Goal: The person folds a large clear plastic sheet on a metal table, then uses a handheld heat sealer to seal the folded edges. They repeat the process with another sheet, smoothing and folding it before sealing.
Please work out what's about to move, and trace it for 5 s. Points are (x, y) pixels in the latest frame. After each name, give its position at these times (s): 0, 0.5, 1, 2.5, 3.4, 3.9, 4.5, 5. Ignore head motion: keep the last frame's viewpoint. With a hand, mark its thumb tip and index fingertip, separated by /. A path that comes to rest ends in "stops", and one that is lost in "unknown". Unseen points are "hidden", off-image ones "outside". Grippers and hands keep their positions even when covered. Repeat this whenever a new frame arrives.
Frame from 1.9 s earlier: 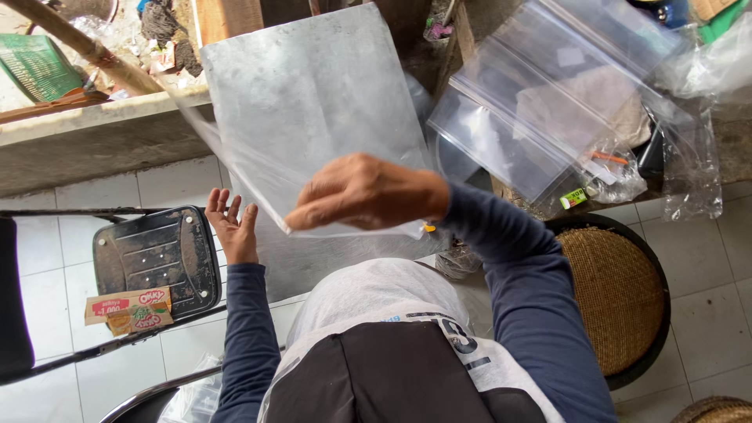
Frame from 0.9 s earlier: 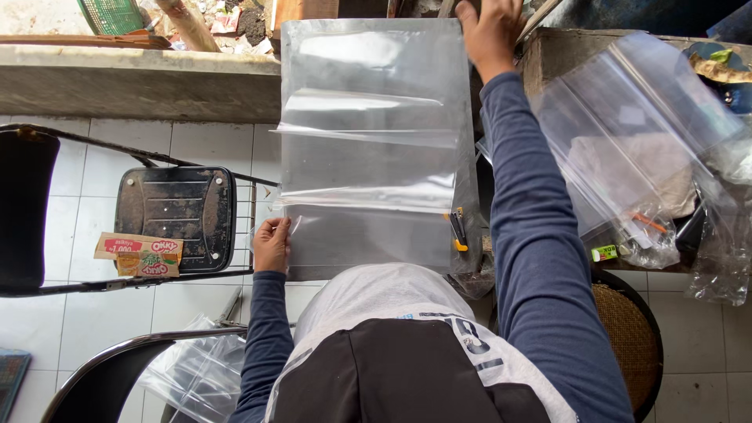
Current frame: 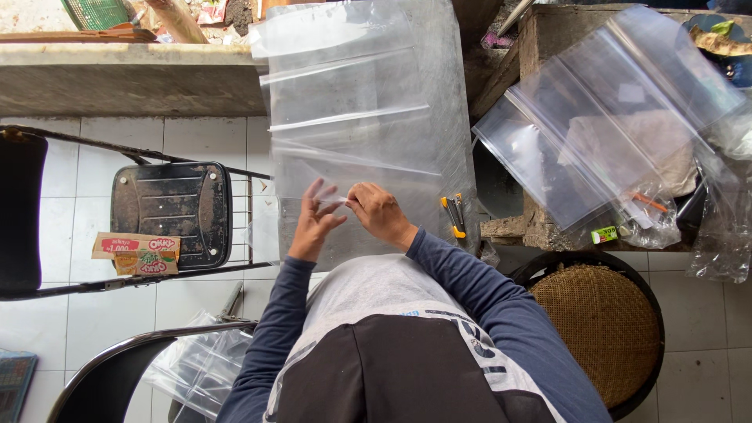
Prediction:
large clear plastic bag: (347, 123) (347, 128) (340, 124) (372, 127) (456, 165) (480, 162) (395, 139) (354, 121)
yellow and black utility knife: (454, 217) (454, 217) (478, 193) (581, 213) stops
left hand: (321, 206)/(319, 184) (309, 193)/(317, 191) (303, 192)/(310, 188) (404, 208)/(410, 196) (453, 287)/(468, 280) (426, 282)/(437, 275) (417, 274)/(417, 273) (357, 171)/(332, 142)
right hand: (349, 204)/(354, 202) (378, 192)/(384, 176) (475, 198)/(489, 178) (384, 160)/(383, 138) (390, 47)/(393, 24) unknown

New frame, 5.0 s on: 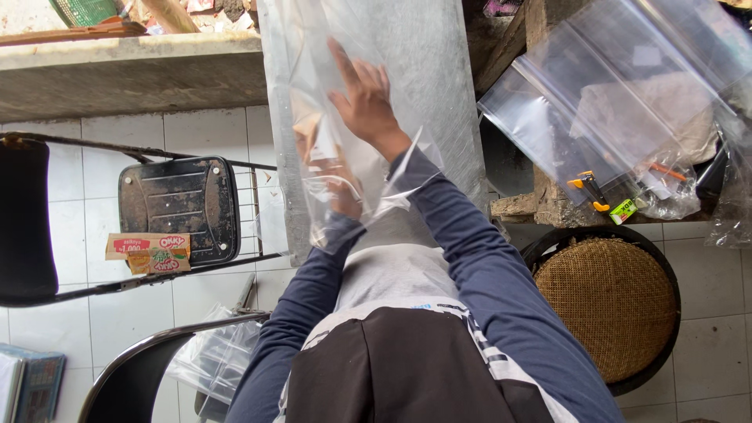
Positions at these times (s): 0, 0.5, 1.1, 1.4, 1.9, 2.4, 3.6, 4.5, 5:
large clear plastic bag: (347, 112) (366, 106) (381, 137) (371, 131) (377, 125) (369, 123) (363, 93) (360, 123) (357, 134)
left hand: (353, 164)/(325, 136) (335, 160)/(293, 135) (383, 248)/(387, 220) (304, 240)/(312, 222) (363, 149)/(342, 112) (324, 108)/(305, 91) (229, 7)/outside (223, 113)/(216, 104) (255, 145)/(252, 142)
right hand: (332, 96)/(342, 45) (393, 140)/(400, 105) (401, 290)/(375, 273) (395, 199)/(407, 151) (390, 137)/(403, 106) (391, 115)/(403, 93) (471, 1)/(480, 7) (476, 42)/(484, 43) (435, 175)/(440, 173)

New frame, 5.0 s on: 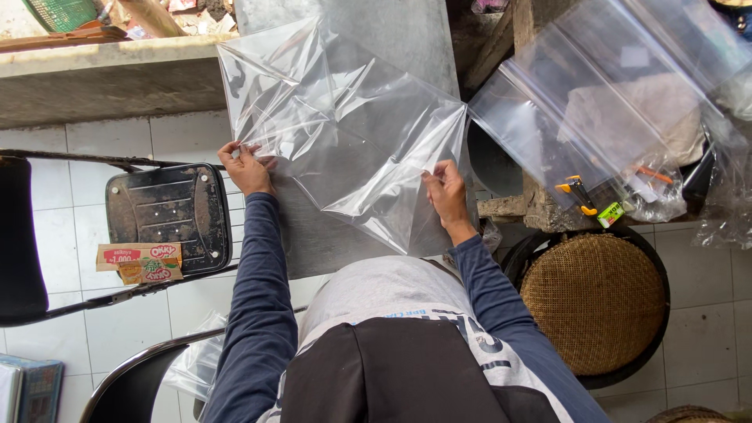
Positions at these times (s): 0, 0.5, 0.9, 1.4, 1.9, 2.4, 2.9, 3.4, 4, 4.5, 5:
large clear plastic bag: (347, 135) (346, 133) (352, 140) (351, 139) (352, 147) (354, 125) (350, 94) (345, 118) (353, 123) (359, 119) (353, 124)
left hand: (243, 147)/(240, 145) (246, 153)/(244, 150) (241, 159)/(239, 157) (241, 165)/(239, 164) (288, 218)/(262, 209) (259, 205)/(239, 196) (302, 189)/(289, 188) (324, 212)/(314, 226) (313, 157)/(305, 161) (327, 161)/(321, 168) (317, 176)/(299, 179)
right hand: (426, 174)/(431, 172) (451, 129)/(451, 111) (483, 134)/(485, 134) (474, 126)/(482, 120) (430, 160)/(448, 124) (407, 190)/(385, 190) (423, 101)/(434, 82) (416, 92)/(431, 86) (417, 81)/(431, 72) (411, 138)/(415, 133) (416, 145)/(421, 146)

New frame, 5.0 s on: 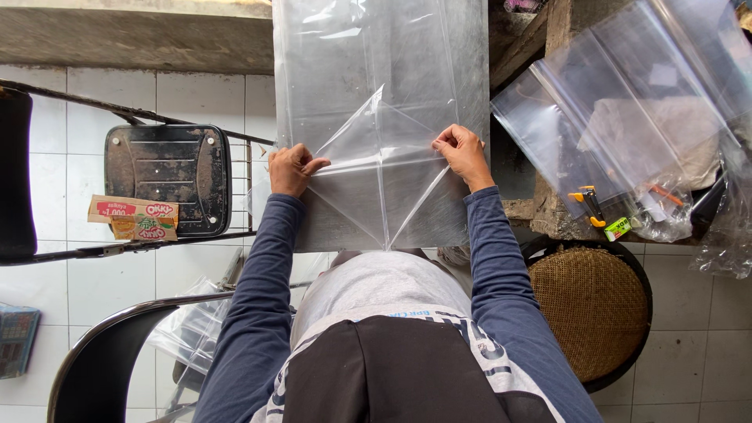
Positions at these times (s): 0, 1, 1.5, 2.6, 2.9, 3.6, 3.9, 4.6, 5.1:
left hand: (330, 160)/(310, 161) (365, 104)/(354, 99) (366, 87)/(360, 90) (303, 162)/(287, 168) (295, 150)/(292, 154) (324, 175)/(315, 173) (324, 175)/(313, 172) (326, 158)/(311, 164) (324, 166)/(312, 161)
right hand: (436, 142)/(440, 143) (431, 144)/(434, 144) (430, 144)/(432, 145) (448, 124)/(446, 134) (447, 128)/(453, 132) (449, 148)/(457, 147) (452, 149)/(459, 147) (451, 154)/(463, 151) (452, 157)/(457, 158)

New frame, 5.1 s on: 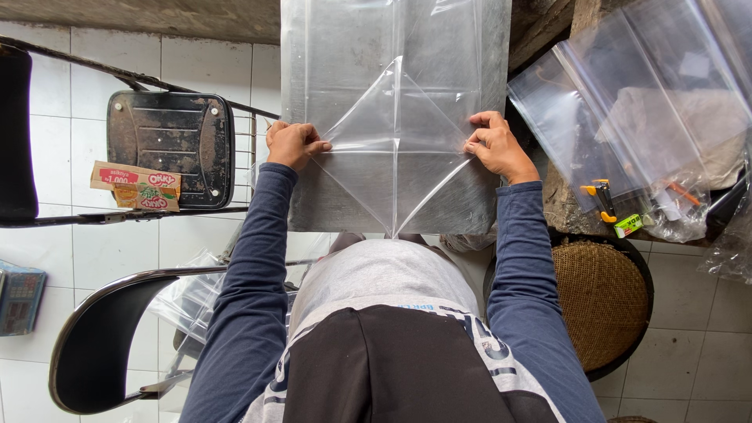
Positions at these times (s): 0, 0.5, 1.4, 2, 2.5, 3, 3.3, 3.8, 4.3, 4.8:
left hand: (331, 148)/(318, 143) (329, 144)/(319, 131) (397, 227)/(410, 160) (398, 227)/(407, 161) (400, 207)/(397, 146) (368, 166)/(322, 130) (369, 169)/(321, 132) (364, 165)/(320, 131) (363, 188)/(341, 146) (372, 215)/(377, 191)
right hand: (464, 147)/(470, 149) (462, 145)/(466, 133) (448, 139)/(452, 132) (381, 129)/(381, 97) (375, 110)/(383, 70) (376, 108)/(387, 67) (392, 150)/(413, 112) (409, 177)/(412, 142) (398, 244)/(379, 223) (401, 219)/(387, 198)

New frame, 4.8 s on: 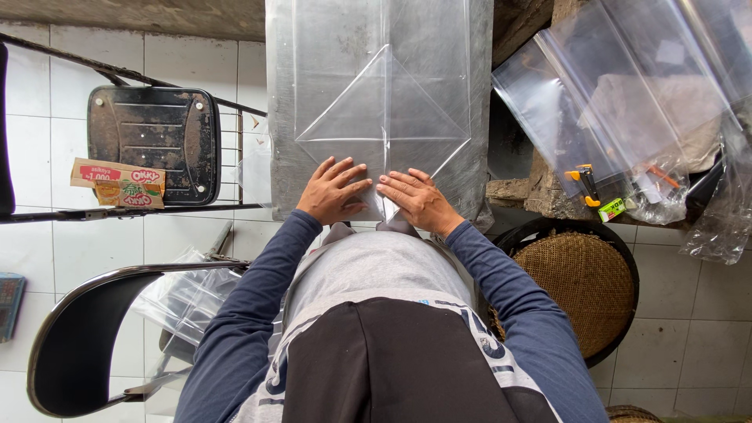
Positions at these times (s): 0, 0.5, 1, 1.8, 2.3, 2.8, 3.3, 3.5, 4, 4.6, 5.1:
large clear plastic bag: (383, 103) (385, 93) (379, 91) (383, 91) (380, 89) (375, 91) (372, 91) (371, 91) (374, 89) (371, 92) (368, 94)
left hand: (364, 205)/(369, 180) (371, 170)/(365, 172) (365, 174)/(349, 167) (382, 178)/(390, 162) (396, 129)/(400, 119) (374, 115)/(385, 113) (367, 111)/(378, 117) (351, 110)/(360, 119) (376, 140)/(367, 141) (379, 168)/(377, 158) (373, 172)/(371, 164)
right hand: (393, 208)/(379, 187) (398, 163)/(402, 168) (389, 154)/(407, 164) (399, 145)/(411, 142) (387, 77)/(389, 67) (396, 137)/(395, 132) (393, 135)/(411, 111) (393, 134)/(411, 114) (395, 134)/(413, 113) (385, 149)/(405, 120) (396, 142)/(411, 117)

